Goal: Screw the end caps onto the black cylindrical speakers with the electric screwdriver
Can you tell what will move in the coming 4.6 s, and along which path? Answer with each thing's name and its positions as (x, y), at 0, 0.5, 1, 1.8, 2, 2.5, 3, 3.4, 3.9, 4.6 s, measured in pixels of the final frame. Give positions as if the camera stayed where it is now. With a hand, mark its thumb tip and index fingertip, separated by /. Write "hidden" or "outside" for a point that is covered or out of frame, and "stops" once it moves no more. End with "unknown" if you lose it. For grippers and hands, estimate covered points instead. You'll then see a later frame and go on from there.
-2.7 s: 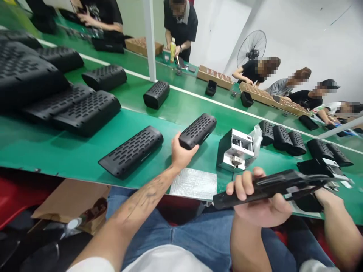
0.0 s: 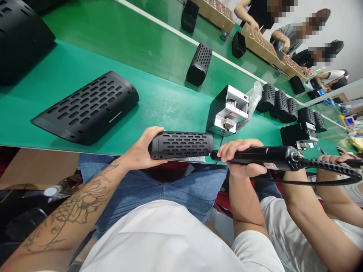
black electric screwdriver: (258, 157) (252, 155) (264, 113) (258, 162) (239, 154) (228, 155) (274, 117) (253, 121) (260, 126) (264, 176)
left hand: (167, 159)/(165, 130) (167, 160)/(164, 128) (170, 159)/(169, 131) (172, 161)/(171, 131) (172, 161)/(171, 131) (172, 162)/(170, 129) (171, 160)/(170, 131) (172, 160)/(170, 132) (171, 161)/(170, 131) (189, 174)/(193, 169)
right hand: (267, 170)/(238, 151) (250, 170)/(232, 156) (279, 104)/(260, 106) (278, 186)/(238, 151) (250, 171)/(219, 149) (223, 175)/(208, 157) (292, 110)/(266, 107) (271, 111)/(255, 113) (288, 119)/(263, 117) (326, 216)/(269, 168)

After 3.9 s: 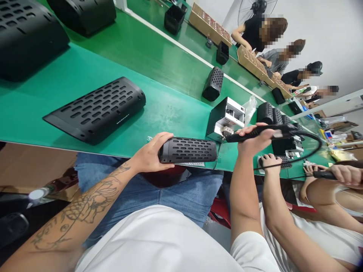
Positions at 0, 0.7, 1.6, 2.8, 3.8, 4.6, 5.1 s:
black electric screwdriver: (256, 134) (263, 175) (259, 211) (196, 165) (278, 134) (273, 141) (254, 149)
left hand: (173, 164)/(174, 135) (195, 175)/(197, 171) (184, 171)/(186, 174) (171, 166)/(176, 134) (178, 186)/(177, 171) (182, 157)/(192, 132) (182, 157)/(192, 133)
right hand: (280, 129)/(258, 126) (312, 205)/(268, 168) (240, 239)/(260, 221) (192, 200)/(177, 160) (294, 131)/(267, 121) (286, 139)/(261, 132) (260, 156)/(238, 147)

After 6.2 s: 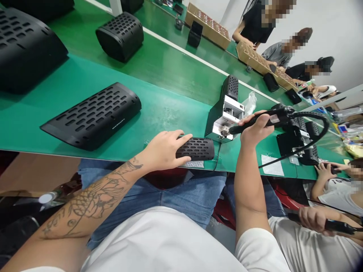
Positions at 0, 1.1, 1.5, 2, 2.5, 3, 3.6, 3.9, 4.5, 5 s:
black electric screwdriver: (261, 122) (225, 155) (224, 154) (222, 152) (258, 123) (267, 133) (249, 181) (248, 192) (255, 200) (247, 203)
left hand: (187, 156)/(190, 136) (171, 164)/(168, 130) (171, 164)/(168, 130) (170, 165)/(165, 130) (172, 166)/(168, 133) (173, 166)/(170, 134) (186, 175)/(185, 175) (186, 183)/(182, 184) (184, 181)/(183, 184) (179, 176)/(183, 180)
right hand: (273, 111)/(255, 116) (225, 167)/(211, 148) (218, 163)/(209, 155) (224, 168)/(210, 154) (267, 111)/(252, 117) (299, 125)/(267, 121) (324, 221)/(260, 175) (334, 242)/(263, 189) outside/(279, 198) (322, 241)/(249, 195)

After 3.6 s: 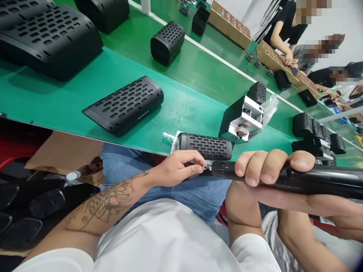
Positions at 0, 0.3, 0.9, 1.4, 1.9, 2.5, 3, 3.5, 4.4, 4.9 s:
black electric screwdriver: (286, 176) (286, 187) (292, 195) (286, 196) (275, 197) (234, 162) (225, 146) (223, 156) hidden hidden
black perforated speaker: (205, 147) (205, 147) (205, 147) (205, 147) (205, 147) (198, 148) (197, 148) (196, 147) (208, 79) (225, 75)
left hand: (206, 169)/(203, 169) (204, 176)/(200, 177) (202, 174)/(201, 177) (198, 169)/(201, 173) (193, 169)/(197, 171) (186, 161)/(192, 134) (187, 161)/(193, 135) (187, 161)/(193, 135) (202, 101)/(187, 83) (197, 69)/(184, 47)
right hand: outside/(302, 171) outside/(305, 184) outside/(324, 193) outside/(291, 188) (335, 251)/(266, 185) (228, 182)/(208, 153) (212, 162)/(205, 147) (213, 183)/(202, 156) unknown

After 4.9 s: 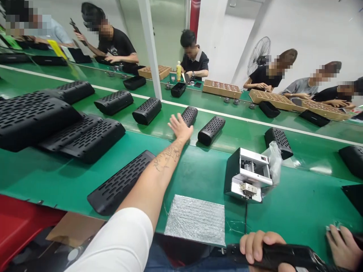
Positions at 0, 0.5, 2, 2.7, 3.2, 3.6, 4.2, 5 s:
black electric screwdriver: hidden (312, 219) outside outside (297, 197) (315, 223) outside hidden
black perforated speaker: (188, 118) hidden (198, 219) (198, 218) (202, 222) (203, 219) (198, 234) (198, 234)

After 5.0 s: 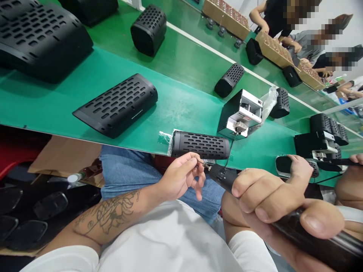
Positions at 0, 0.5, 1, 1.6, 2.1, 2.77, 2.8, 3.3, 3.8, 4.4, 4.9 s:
black electric screwdriver: (284, 212) (272, 222) (264, 194) (256, 163) (249, 159) (281, 118) (277, 118) (291, 149) (212, 148) (212, 154) (287, 112)
black perforated speaker: (201, 145) (201, 145) (201, 145) (198, 146) (198, 146) (198, 146) (198, 146) (199, 145) (193, 147) (194, 146) (200, 148)
left hand: (202, 158)/(200, 164) (204, 160)/(200, 165) (194, 165)/(196, 158) (180, 159)/(186, 129) (182, 159)/(187, 131) (180, 157)/(185, 131) (180, 157)/(185, 131) (182, 158)/(186, 131) (184, 160)/(186, 133) (184, 159)/(185, 133) (190, 180)/(209, 176)
right hand: (242, 220)/(254, 205) (247, 246)/(247, 226) unknown

